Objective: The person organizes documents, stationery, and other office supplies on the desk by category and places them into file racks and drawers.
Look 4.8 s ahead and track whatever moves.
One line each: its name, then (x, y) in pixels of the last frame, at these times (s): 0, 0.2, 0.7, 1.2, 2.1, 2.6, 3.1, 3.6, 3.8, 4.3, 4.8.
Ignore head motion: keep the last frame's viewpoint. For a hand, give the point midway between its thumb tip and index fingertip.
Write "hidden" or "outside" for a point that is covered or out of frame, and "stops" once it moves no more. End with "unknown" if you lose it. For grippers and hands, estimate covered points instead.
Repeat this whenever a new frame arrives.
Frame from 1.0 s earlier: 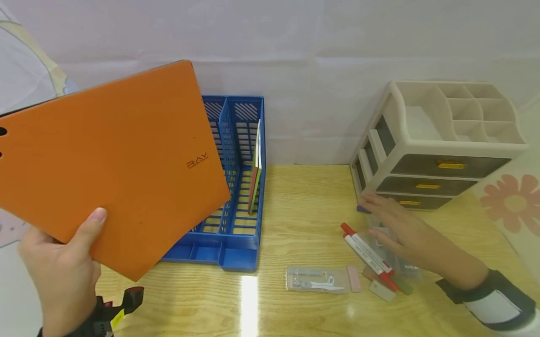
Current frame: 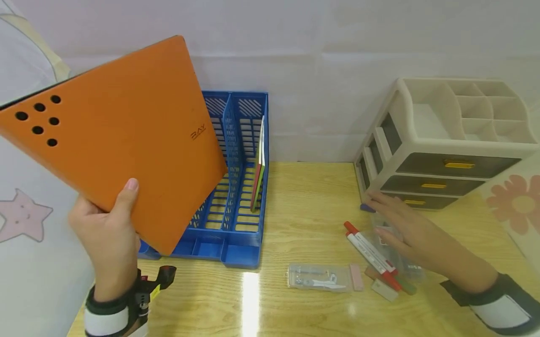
orange folder: (135, 142) (143, 139) (164, 132) (182, 129) (202, 151) (206, 155) (204, 154) stops
left hand: (130, 172) (146, 167) (174, 159) (193, 154) (211, 182) (216, 188) (212, 186) (191, 190) (194, 203) (238, 225) (311, 243)
right hand: (376, 218) (375, 218) (371, 221) (369, 220) (372, 223) (376, 223) (386, 229) (408, 228) (411, 228) (414, 229) (408, 235)

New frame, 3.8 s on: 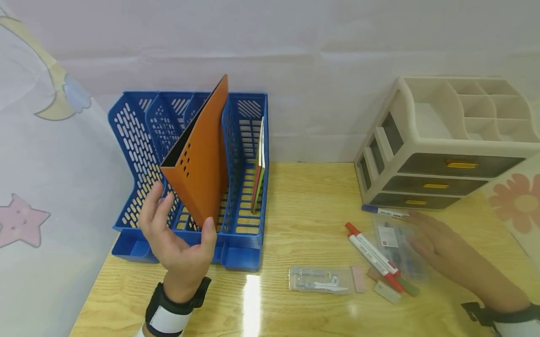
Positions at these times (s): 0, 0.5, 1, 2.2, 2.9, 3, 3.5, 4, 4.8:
thick red-capped marker: (375, 263) (375, 263) (375, 263) (375, 263) (349, 274) (347, 275) stops
slim red-capped marker: (372, 249) (372, 249) (372, 249) (360, 247) (343, 242) (341, 242) (335, 241) stops
blue-capped marker: (386, 213) (386, 213) (386, 213) (379, 216) (366, 215) (365, 215) stops
clear plastic case with white label: (399, 248) (399, 248) (399, 248) (386, 249) (369, 249) (366, 249) (361, 249) stops
brown and green eraser: (408, 286) (408, 286) (408, 286) (396, 290) (380, 290) (378, 290) (373, 288) stops
white eraser: (387, 292) (387, 292) (387, 292) (387, 292) (384, 301) stops
pink eraser: (359, 279) (359, 279) (359, 279) (359, 279) (347, 285) (346, 286) stops
left hand: (193, 208) (239, 230) (313, 246) (338, 273) (336, 267) (334, 265) (334, 256) stops
right hand: (413, 229) (416, 229) (410, 235) (396, 240) (379, 238) (377, 237) (381, 230) (445, 189) (471, 166)

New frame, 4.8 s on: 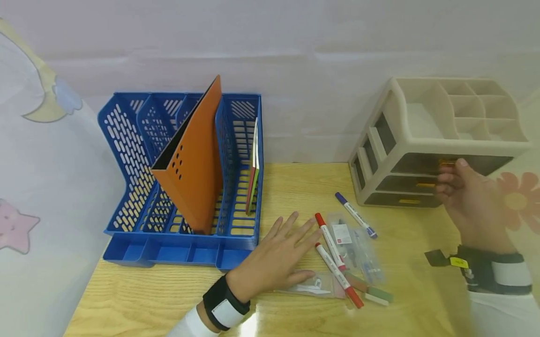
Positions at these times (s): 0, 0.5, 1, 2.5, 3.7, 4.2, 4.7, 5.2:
translucent drawer with yellow handle: (447, 165) (455, 170) (462, 179) (474, 194) stops
left hand: (325, 255) (321, 253) (317, 247) unknown
right hand: (462, 165) (474, 178) (486, 193) (502, 224) (367, 272) (351, 290) (352, 284) (353, 279)

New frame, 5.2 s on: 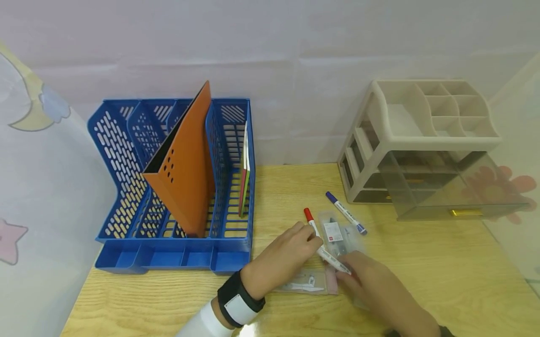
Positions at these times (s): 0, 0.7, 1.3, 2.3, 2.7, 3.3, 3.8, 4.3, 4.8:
thick red-capped marker: (339, 265) (368, 242) (422, 219) (449, 183) (437, 179) (412, 181) (399, 182) stops
left hand: (321, 247) (323, 237) (317, 257) (315, 274) (314, 279) (316, 281) (314, 272) (311, 264) (310, 252)
right hand: (345, 274) (380, 259) (432, 229) (456, 187) (444, 178) (420, 180) (412, 184) (412, 181) (424, 176)

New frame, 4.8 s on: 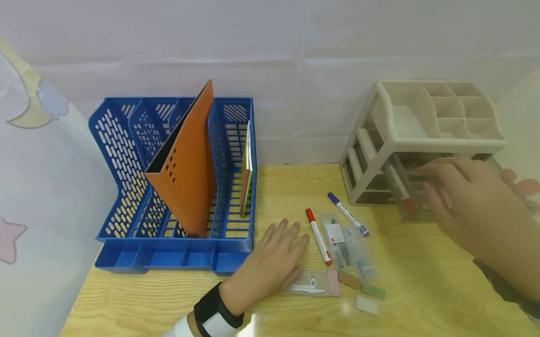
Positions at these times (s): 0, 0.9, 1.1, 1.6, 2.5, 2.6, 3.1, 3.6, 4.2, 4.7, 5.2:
blue-capped marker: (348, 213) (348, 213) (348, 213) (347, 212) (346, 211) (344, 212) (333, 228) (331, 228) (339, 215) (344, 215) (360, 217)
left hand: (312, 254) (325, 246) (328, 243) (329, 237) (327, 235) (327, 233) (327, 227) (320, 228) (323, 219) (336, 228) (339, 230)
right hand: (430, 179) (365, 236) (355, 235) (365, 219) (364, 223) (363, 223) (348, 232) (347, 231) (356, 211) (346, 217) (354, 221)

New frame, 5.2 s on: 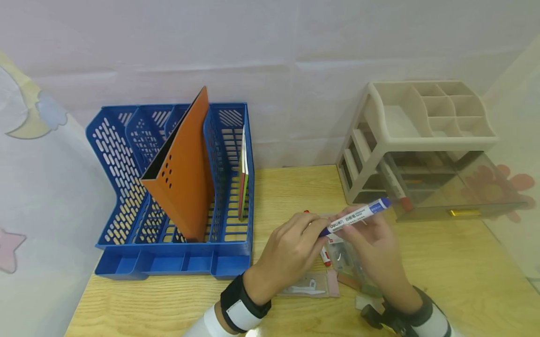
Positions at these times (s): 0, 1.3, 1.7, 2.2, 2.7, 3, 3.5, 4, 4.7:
blue-capped marker: (355, 216) (424, 200) (446, 193) (438, 183) (418, 180) stops
left hand: (335, 230) (324, 246) (317, 251) (317, 260) (317, 261) (324, 260) (325, 247) (314, 227) (307, 218)
right hand: (349, 220) (435, 197) (452, 185) (437, 174) (423, 175) (422, 177) (428, 176) (414, 180) (352, 229)

